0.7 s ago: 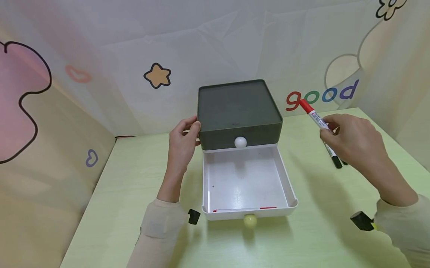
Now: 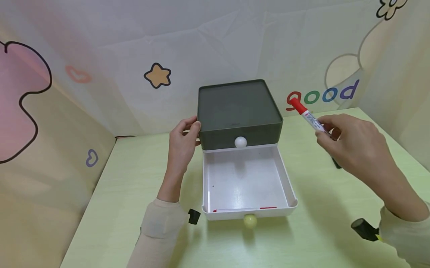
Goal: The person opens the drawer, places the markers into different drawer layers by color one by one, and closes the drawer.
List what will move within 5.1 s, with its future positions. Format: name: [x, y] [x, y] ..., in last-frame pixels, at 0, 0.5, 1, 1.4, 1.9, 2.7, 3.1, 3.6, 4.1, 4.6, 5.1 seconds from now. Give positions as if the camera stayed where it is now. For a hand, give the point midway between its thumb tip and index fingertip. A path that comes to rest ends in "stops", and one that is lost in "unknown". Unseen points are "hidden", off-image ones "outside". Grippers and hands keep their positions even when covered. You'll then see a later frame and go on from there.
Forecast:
red-capped whiteboard marker: [315, 124] [304, 128] [281, 142] [272, 148] [262, 153] [248, 165] [242, 175] [239, 185] [243, 204] stops
right hand: [312, 131] [302, 136] [284, 149] [276, 153] [267, 157] [254, 167] [249, 175] [248, 183] [247, 186] [249, 182] [261, 171]

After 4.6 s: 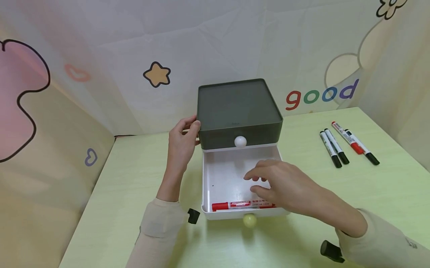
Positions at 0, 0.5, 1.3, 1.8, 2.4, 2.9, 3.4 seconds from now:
right hand: [249, 182] [261, 171] [285, 152] [300, 144] [313, 136] [325, 128] [338, 120]

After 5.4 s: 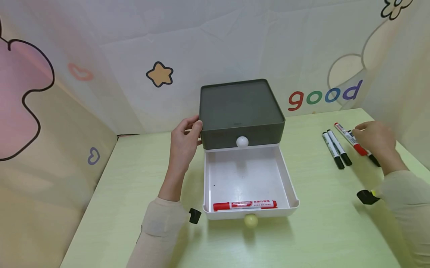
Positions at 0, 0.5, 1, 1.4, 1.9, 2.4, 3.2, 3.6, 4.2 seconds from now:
red-capped whiteboard marker: [350, 138] [350, 138] [346, 138] [343, 138] [344, 137] [349, 134] [354, 123] [349, 120] [336, 119]

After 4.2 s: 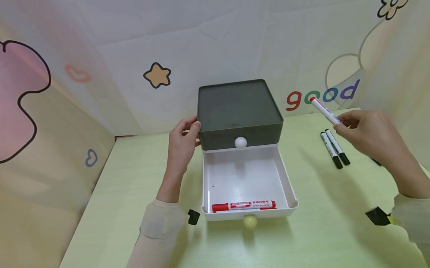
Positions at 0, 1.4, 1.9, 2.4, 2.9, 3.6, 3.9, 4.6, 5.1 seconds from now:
red-capped whiteboard marker: [334, 119] [294, 132] [280, 138] [268, 143] [257, 161] [246, 170] [244, 170] [240, 170] [241, 198]
right hand: [330, 127] [298, 141] [285, 147] [275, 151] [264, 166] [255, 173] [253, 173] [250, 172] [248, 175]

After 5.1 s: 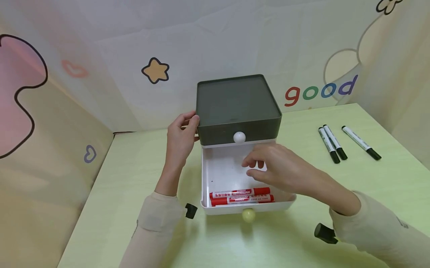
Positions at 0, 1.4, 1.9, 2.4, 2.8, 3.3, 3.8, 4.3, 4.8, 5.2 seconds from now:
red-capped whiteboard marker: [243, 199] [243, 199] [243, 199] [243, 199] [243, 199] [243, 199] [241, 193] [240, 184] [238, 171] hidden
red-capped whiteboard marker: [240, 193] [240, 193] [240, 193] [240, 193] [240, 193] [240, 193] [239, 187] [237, 178] [236, 166] [235, 159]
white drawer with yellow knob: [245, 179] [245, 179] [245, 179] [245, 179] [246, 178] [246, 178] [245, 175] [243, 169] [242, 163] [241, 160]
right hand: [246, 170] [258, 203] [254, 213] [248, 215] [245, 215] [245, 212] [244, 206] [242, 195] [241, 181] [240, 172]

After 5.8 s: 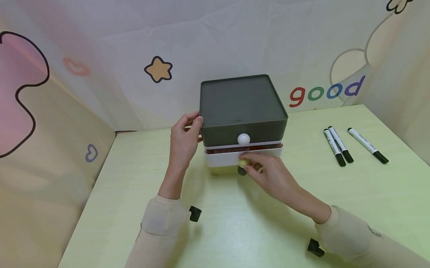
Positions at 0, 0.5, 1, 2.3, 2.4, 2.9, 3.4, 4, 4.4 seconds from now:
right hand: [243, 162] [242, 157] [243, 157] [242, 168] [242, 168] [241, 169] [241, 170] [243, 179] [244, 185]

